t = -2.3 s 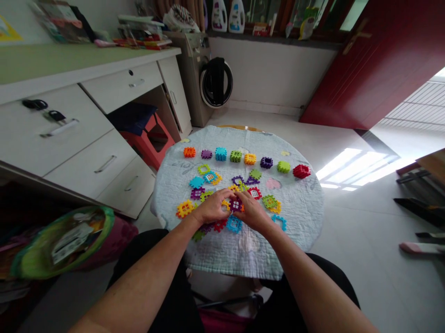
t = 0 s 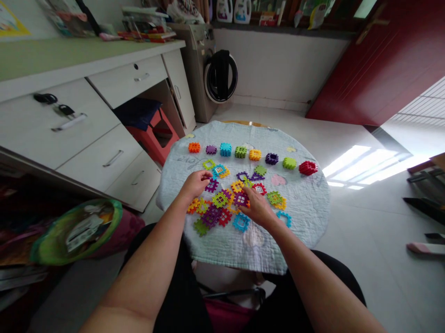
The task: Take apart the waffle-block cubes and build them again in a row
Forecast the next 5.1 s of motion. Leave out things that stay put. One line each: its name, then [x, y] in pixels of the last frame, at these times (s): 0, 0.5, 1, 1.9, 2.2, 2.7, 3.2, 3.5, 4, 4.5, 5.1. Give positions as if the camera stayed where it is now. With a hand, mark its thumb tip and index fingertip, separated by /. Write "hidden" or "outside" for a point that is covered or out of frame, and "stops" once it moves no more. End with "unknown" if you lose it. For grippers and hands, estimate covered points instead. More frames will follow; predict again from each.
purple waffle tile: [241, 199] [241, 201] [239, 200] [234, 195] [235, 195] [226, 188] [209, 150] stops
purple waffle tile: [212, 186] [204, 191] [211, 188] [232, 194] [233, 194] [226, 187] [208, 148] [212, 146] stops
left hand: [209, 181]/[213, 178] [210, 195]/[209, 189] [212, 197]/[212, 185] [236, 204]/[240, 189] [235, 204]/[239, 189] [228, 197]/[230, 183] [206, 157]/[207, 148] [208, 153]/[212, 146] [210, 154]/[214, 149] [210, 154]/[213, 138] [217, 197]/[223, 191]
right hand: [242, 206]/[239, 189] [241, 207]/[239, 190] [242, 207]/[237, 189] [240, 205]/[236, 185] [240, 206]/[237, 186] [250, 202]/[243, 189] [250, 205]/[249, 205] [252, 206]/[250, 205] [252, 205]/[250, 205] [252, 205]/[250, 205] [255, 210]/[251, 208]

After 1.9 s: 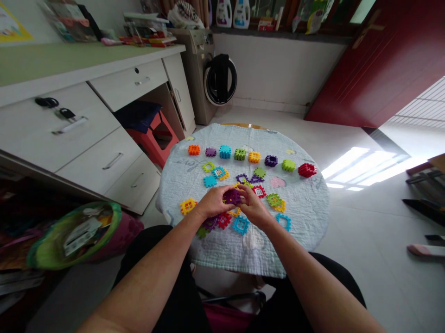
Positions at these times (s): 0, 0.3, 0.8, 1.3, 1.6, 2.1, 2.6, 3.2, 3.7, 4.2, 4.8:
purple waffle tile: [234, 198] [234, 198] [226, 191] [208, 152] stops
purple waffle tile: [232, 196] [232, 197] [225, 190] [207, 151] [211, 149] stops
blue open-frame waffle tile: [241, 225] [241, 225] [241, 225] [241, 225] [241, 225] [241, 225] [241, 225] [241, 225] [241, 225] [239, 226] [250, 209]
left hand: [236, 206]/[239, 191] [235, 207]/[238, 192] [227, 199]/[229, 185] [205, 159]/[207, 150] [208, 156]/[211, 149] [209, 156]/[213, 152] [209, 157]/[212, 141] [216, 199]/[223, 193] [222, 205]/[224, 196] [225, 204]/[226, 191] [219, 190]/[225, 183]
right hand: [240, 207]/[236, 188] [239, 209]/[236, 188] [249, 204]/[242, 191] [250, 207]/[248, 207] [251, 208]/[249, 207] [251, 207]/[249, 208] [252, 208]/[250, 208] [254, 212]/[250, 210] [253, 210]/[249, 208] [241, 232]/[240, 215] [260, 203]/[256, 195]

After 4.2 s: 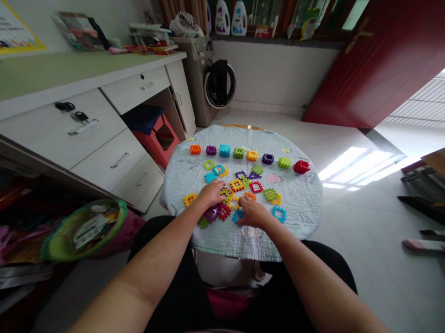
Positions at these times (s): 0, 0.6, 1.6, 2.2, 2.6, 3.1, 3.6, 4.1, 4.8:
blue open-frame waffle tile: [238, 216] [248, 201] [246, 197] [252, 193] [249, 198] [261, 188] [278, 193] [272, 203] [248, 197]
blue solid waffle tile: [211, 177] [211, 177] [211, 177] [211, 177] [211, 177] [212, 176] [211, 177] [211, 177] [220, 179]
left hand: [225, 198]/[225, 186] [219, 185]/[224, 179] [221, 188]/[225, 181] [224, 195]/[227, 187] [220, 194]/[224, 184] [209, 180]/[212, 174] [206, 179]/[206, 173] [204, 176]/[205, 170] [224, 187]/[222, 174]
right hand: [239, 222]/[239, 207] [257, 196]/[253, 189] [248, 204]/[248, 198] [257, 194]/[252, 188] [253, 199]/[254, 190] [258, 194]/[260, 185] [277, 200]/[277, 190] [273, 210]/[270, 199] [250, 204]/[245, 193]

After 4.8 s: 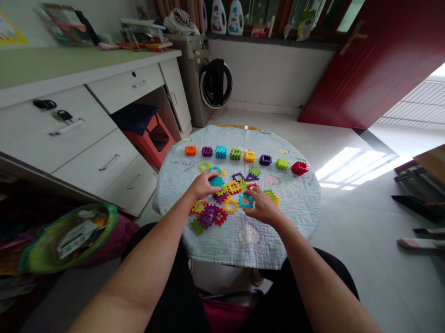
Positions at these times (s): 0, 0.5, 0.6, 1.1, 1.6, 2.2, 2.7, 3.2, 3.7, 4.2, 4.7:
blue open-frame waffle tile: [246, 201] [237, 199] [236, 196] [236, 191] [234, 193] [206, 155] [221, 149] stops
blue solid waffle tile: [217, 181] [235, 197] [235, 195] [236, 190] [233, 191] [206, 153] [221, 147] stops
left hand: [221, 190]/[219, 177] [236, 206]/[241, 194] [236, 204]/[240, 192] [237, 196]/[240, 190] [233, 191]/[237, 191] [213, 161]/[209, 152] [218, 153]/[222, 144] [220, 156]/[225, 147] [221, 156]/[225, 147] [218, 158]/[218, 140] [184, 192]/[190, 185]
right hand: [248, 209]/[243, 196] [234, 206]/[236, 188] [234, 203]/[237, 188] [235, 197]/[235, 188] [232, 202]/[231, 184] [237, 197]/[237, 179] [240, 198]/[235, 185] [243, 199]/[238, 187] [243, 200]/[239, 188] [260, 187]/[258, 178] [260, 208]/[256, 200]

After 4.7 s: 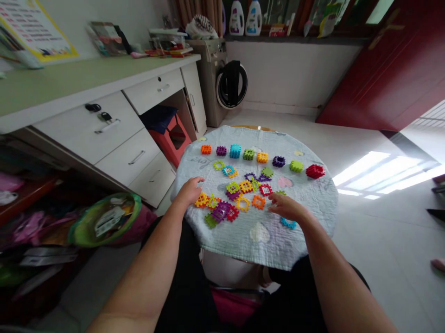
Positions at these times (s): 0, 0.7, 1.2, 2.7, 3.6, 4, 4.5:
yellow window waffle tile: [201, 199] [209, 194] [224, 181] hidden [222, 180] stops
purple waffle tile: [220, 211] [220, 211] [220, 212] [245, 204] [258, 204] [257, 203] [262, 190]
green arch waffle tile: [212, 202] [212, 202] hidden [232, 187] hidden hidden hidden
left hand: [200, 188]/[205, 182] [206, 201]/[209, 191] [216, 183]/[216, 174] [228, 185]/[231, 180] [234, 196]/[241, 189] [231, 196]/[238, 188] [229, 197]/[235, 193]
right hand: [271, 208]/[267, 200] [266, 210]/[263, 204] [227, 226]/[216, 209] [247, 212]/[245, 203] [257, 206]/[260, 199] [255, 211]/[258, 201] [261, 194]/[263, 186]

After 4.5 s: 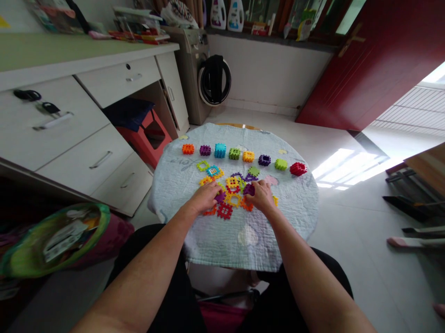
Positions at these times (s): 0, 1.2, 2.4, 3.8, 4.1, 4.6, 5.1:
purple waffle tile: [249, 191] [236, 196] [224, 188] [206, 146] stops
left hand: [215, 200]/[222, 196] [238, 197]/[235, 190] [224, 196]/[225, 184] [201, 154]/[204, 149] [202, 155]/[205, 137] [213, 198]/[226, 190] [210, 188]/[213, 187]
right hand: [248, 195]/[250, 186] [237, 204]/[232, 193] [236, 206]/[234, 185] [241, 203]/[237, 188] [242, 203]/[237, 188] [241, 212]/[235, 204] [243, 213]/[237, 203]

